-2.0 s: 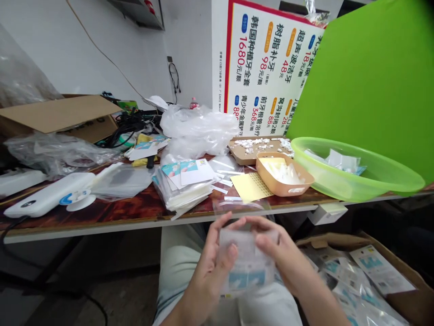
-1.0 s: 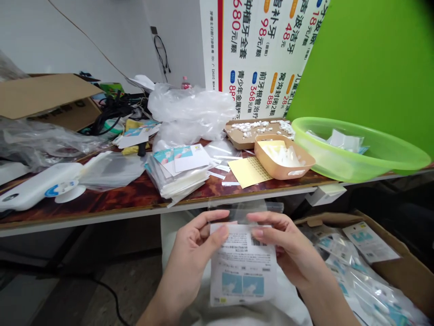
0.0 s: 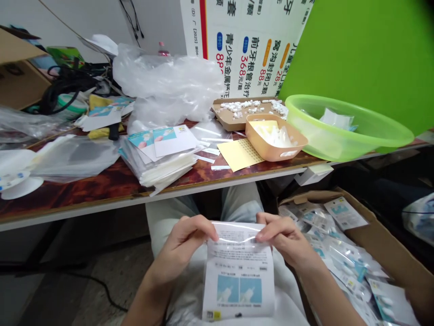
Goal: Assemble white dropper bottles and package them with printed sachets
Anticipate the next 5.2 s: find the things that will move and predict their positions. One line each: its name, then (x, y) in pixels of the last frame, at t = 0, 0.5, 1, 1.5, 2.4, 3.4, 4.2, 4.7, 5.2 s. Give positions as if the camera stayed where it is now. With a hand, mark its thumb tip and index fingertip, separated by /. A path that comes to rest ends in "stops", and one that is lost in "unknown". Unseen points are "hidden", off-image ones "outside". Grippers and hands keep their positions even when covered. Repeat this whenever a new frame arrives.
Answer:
printed sachet in clear bag: (239, 271) (236, 269) (239, 265) (236, 255) (236, 244) (237, 245) (226, 224) (226, 221) (238, 198)
left hand: (212, 226)/(217, 242) (212, 225)/(208, 247) (229, 227)/(200, 237) (226, 225)/(198, 237) (222, 229)/(220, 236) (220, 238)/(215, 253) (206, 216)/(203, 223) (206, 212)/(203, 220) (219, 216)/(212, 177)
right hand: (264, 238)/(261, 242) (260, 234)/(261, 247) (269, 226)/(266, 215) (239, 227)/(254, 203) (256, 214)/(270, 191) (239, 208)/(268, 174) (257, 205)/(249, 213) (254, 213)/(255, 220) (265, 212)/(264, 212)

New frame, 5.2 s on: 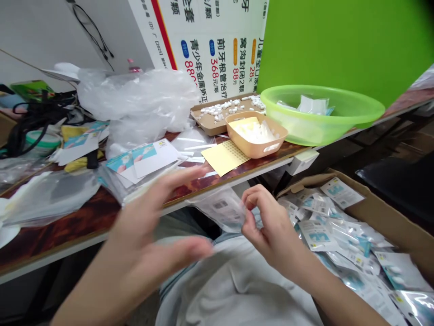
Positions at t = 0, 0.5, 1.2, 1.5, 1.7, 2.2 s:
printed sachet in clear bag: (222, 207) (229, 226) (227, 225) (230, 225) (230, 224) (232, 219)
left hand: (196, 235)/(186, 194) (248, 209)/(246, 210) (241, 204)/(244, 208) (236, 198)/(245, 208) (243, 201)/(242, 210) (245, 202)/(243, 207)
right hand: (252, 215)/(249, 218) (251, 204)/(248, 209) (249, 206)/(245, 211) (251, 207)/(247, 210) (248, 208)/(244, 212) (251, 202)/(248, 208)

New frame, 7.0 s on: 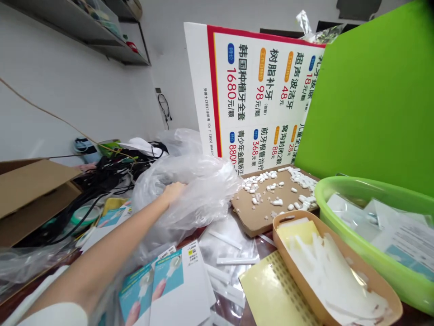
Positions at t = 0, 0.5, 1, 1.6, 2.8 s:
translucent white dropper bottle: hidden (216, 238) (210, 219) (227, 257) (230, 267)

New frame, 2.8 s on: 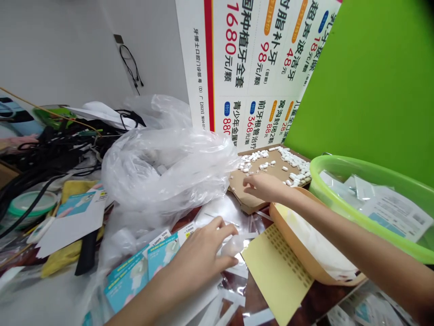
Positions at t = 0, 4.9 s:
translucent white dropper bottle: (233, 246) (234, 232)
right hand: (243, 189)/(245, 188) (245, 234)/(250, 223)

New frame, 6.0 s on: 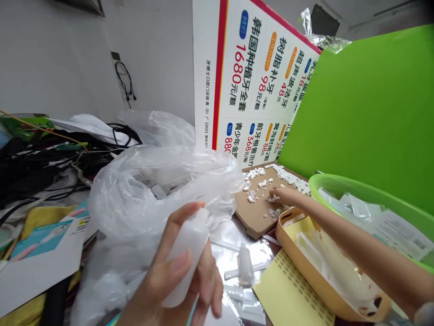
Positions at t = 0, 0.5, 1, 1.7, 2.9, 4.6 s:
translucent white dropper bottle: (185, 256) (192, 236) (192, 235) (214, 257) (231, 259) (249, 294)
small white bottle cap: hidden hidden hidden (258, 236) (255, 255) hidden
left hand: (188, 244)/(197, 210) (201, 215)/(199, 201) (212, 234)/(197, 213) (236, 253)/(212, 249) (254, 291)/(248, 264) (237, 274)/(240, 305)
right hand: (272, 203)/(271, 198) (270, 198)/(270, 193) (263, 195)/(263, 191) (259, 248)/(256, 240) (256, 237)/(256, 271) (247, 262)/(253, 298)

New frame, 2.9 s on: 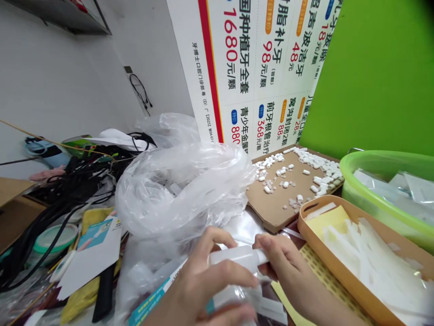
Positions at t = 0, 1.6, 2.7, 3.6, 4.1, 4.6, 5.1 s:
translucent white dropper bottle: (262, 258) (262, 258) (233, 234) (234, 242) (235, 243) (235, 246) (235, 250)
translucent white dropper bottle: (233, 262) (254, 300) (214, 244) (214, 249) (212, 253) (220, 260) (220, 261)
small white bottle cap: (262, 256) hidden (220, 220) (231, 230) (229, 230) (241, 244) (242, 244)
small white bottle cap: hidden hidden (263, 243) (250, 240) (250, 240) hidden hidden
left hand: (252, 304)/(249, 270) (237, 281)/(244, 311) (238, 246)/(233, 223) (237, 248)/(234, 242) (238, 246)/(235, 243) (226, 258)/(239, 247) (238, 255)/(242, 254)
right hand: (261, 238)/(266, 273) (253, 265)/(262, 302) (250, 247)/(252, 240) (249, 245)/(252, 247) (250, 246)/(259, 252) (253, 247)/(255, 260) (247, 247)/(247, 254)

